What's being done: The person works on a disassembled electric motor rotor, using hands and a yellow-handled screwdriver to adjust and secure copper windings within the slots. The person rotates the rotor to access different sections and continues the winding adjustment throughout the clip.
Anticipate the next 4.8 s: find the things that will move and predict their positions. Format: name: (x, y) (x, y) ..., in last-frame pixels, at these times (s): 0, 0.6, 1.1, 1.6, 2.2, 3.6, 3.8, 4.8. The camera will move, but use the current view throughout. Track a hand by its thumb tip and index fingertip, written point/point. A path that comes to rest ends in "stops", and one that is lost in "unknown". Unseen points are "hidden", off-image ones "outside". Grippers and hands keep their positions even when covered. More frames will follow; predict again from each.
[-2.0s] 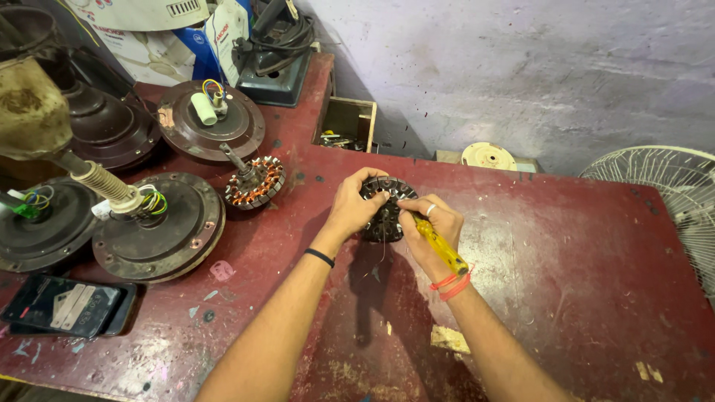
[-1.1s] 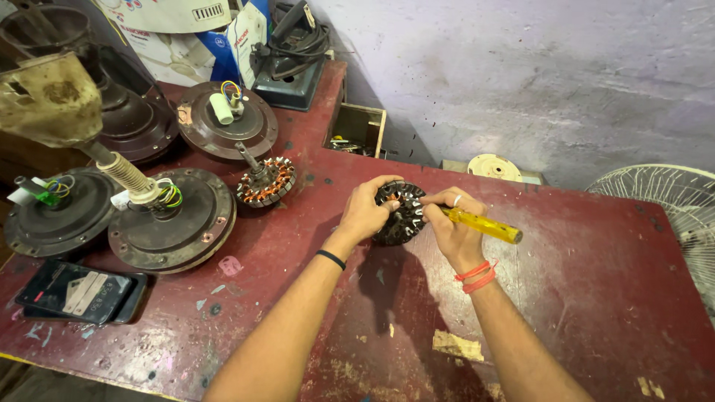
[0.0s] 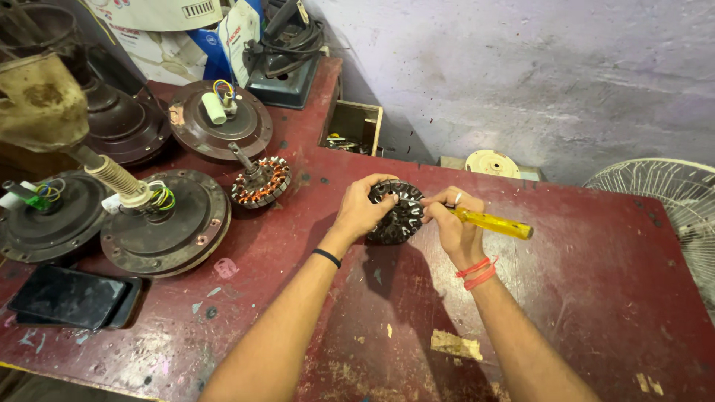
yellow-handled screwdriver: (476, 219) (486, 214) (450, 234) (450, 277) stops
left hand: (395, 197)/(394, 181) (390, 197)/(392, 182) (385, 217)/(367, 178) (392, 254)/(390, 262) (372, 189)/(379, 205) (382, 182)/(385, 208) (379, 186)/(383, 208) (377, 177)/(378, 194)
right hand: (435, 205)/(425, 205) (443, 203)/(435, 201) (444, 241)/(458, 238) (396, 210)/(382, 195) (393, 205)/(395, 198) (396, 200)/(393, 172) (396, 199)/(395, 171) (390, 197)/(394, 175)

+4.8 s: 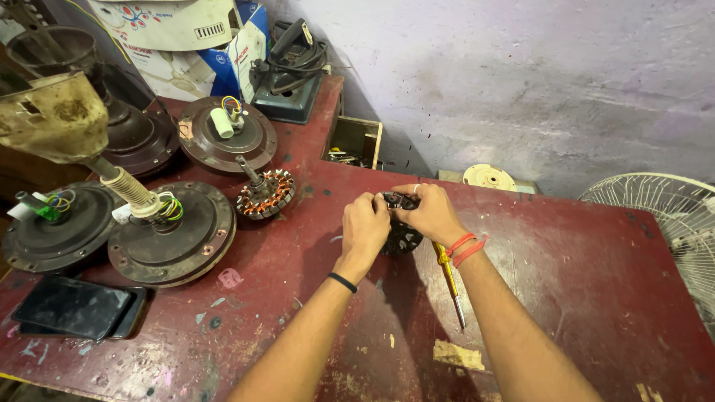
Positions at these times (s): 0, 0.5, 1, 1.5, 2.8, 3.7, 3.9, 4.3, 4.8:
left hand: (381, 194)/(381, 210) (386, 201)/(384, 208) (385, 217)/(379, 229) (384, 218)/(378, 230) (382, 246)/(377, 254) (391, 274)/(387, 280) (390, 275)/(393, 283) (373, 214)/(379, 226) (383, 195)/(388, 210)
right hand: (393, 212)/(396, 191) (401, 218)/(397, 203) (402, 223)/(397, 203) (395, 216)/(396, 211) (401, 217)/(400, 212) (396, 221)/(398, 194) (393, 225)/(387, 207) (393, 213)/(394, 205) (398, 214)/(400, 192)

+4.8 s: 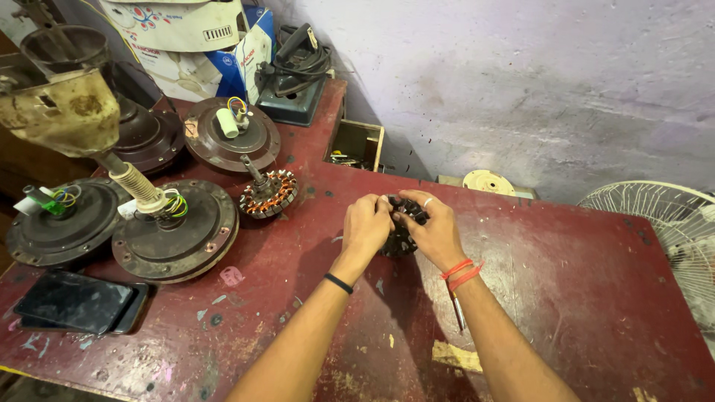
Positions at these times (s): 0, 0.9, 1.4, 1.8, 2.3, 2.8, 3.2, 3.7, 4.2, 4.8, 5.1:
left hand: (384, 196)/(389, 211) (388, 201)/(384, 211) (399, 209)/(389, 221) (385, 215)/(384, 220) (382, 225)/(378, 237) (377, 236)/(372, 243) (374, 240)/(378, 235) (380, 231)/(383, 226) (374, 239)/(380, 233) (382, 278)/(390, 280) (379, 254)/(385, 255)
right hand: (399, 215)/(401, 194) (401, 215)/(392, 199) (405, 218)/(395, 203) (402, 223)/(395, 212) (397, 220)/(395, 203) (405, 223)/(403, 211) (403, 215)/(400, 207) (399, 223)/(395, 215) (398, 225)/(396, 210) (397, 226)/(399, 198) (391, 224)/(388, 209)

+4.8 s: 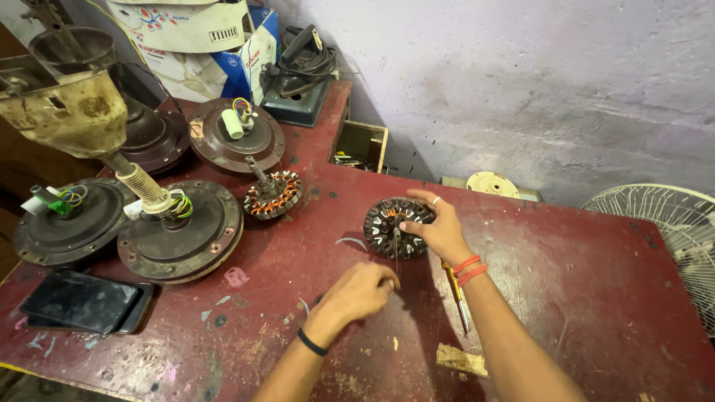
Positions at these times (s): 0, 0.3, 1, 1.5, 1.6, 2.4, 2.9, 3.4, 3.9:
left hand: (387, 278)/(395, 280) (384, 253)/(390, 254) (392, 221)/(398, 232) (388, 233)/(391, 231) (386, 238)/(389, 236) (377, 225)/(377, 234) (400, 207)/(397, 210) (397, 201)/(393, 208) (399, 201)/(394, 209)
right hand: (403, 226)/(405, 197) (396, 224)/(393, 208) (401, 229)/(400, 219) (399, 230)/(400, 220) (399, 231)/(400, 220) (399, 228)/(402, 221) (403, 224)/(410, 209) (404, 221)/(414, 201) (408, 214)/(415, 195)

